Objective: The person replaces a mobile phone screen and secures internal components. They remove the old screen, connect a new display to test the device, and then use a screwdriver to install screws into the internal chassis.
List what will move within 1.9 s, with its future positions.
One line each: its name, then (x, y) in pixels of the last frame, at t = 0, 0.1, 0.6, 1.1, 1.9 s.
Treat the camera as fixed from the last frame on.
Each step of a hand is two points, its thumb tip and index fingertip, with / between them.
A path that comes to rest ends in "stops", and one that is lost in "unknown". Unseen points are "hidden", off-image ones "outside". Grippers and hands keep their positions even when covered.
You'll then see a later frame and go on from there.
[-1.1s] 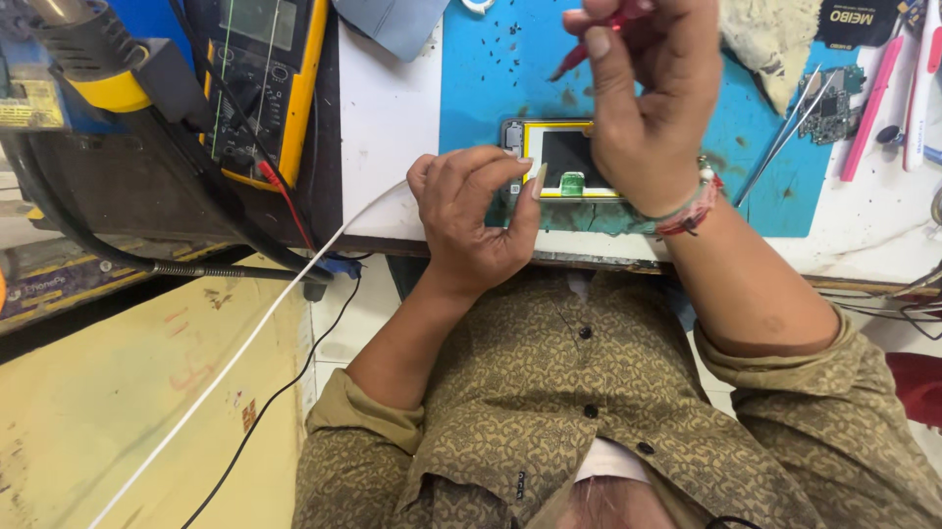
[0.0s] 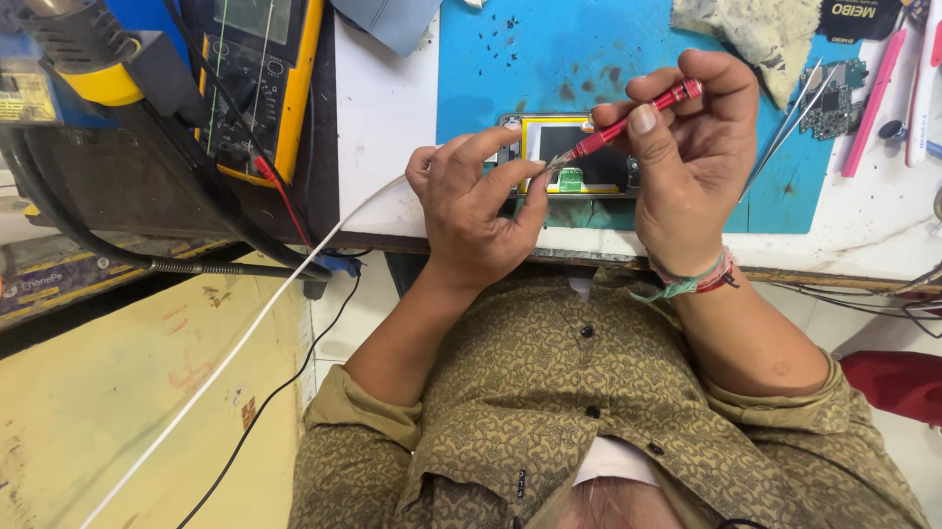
red precision screwdriver: (621, 128) (623, 131) (606, 163) (715, 178) (655, 182)
left hand: (543, 181)/(536, 167) (543, 181)/(535, 170) (543, 186)/(537, 178) (592, 213)/(570, 172) (587, 208)/(569, 175)
right hand: (641, 113)/(686, 65) (640, 119)/(688, 71) (600, 175)/(650, 132) (732, 187)/(784, 145) (648, 207)/(670, 197)

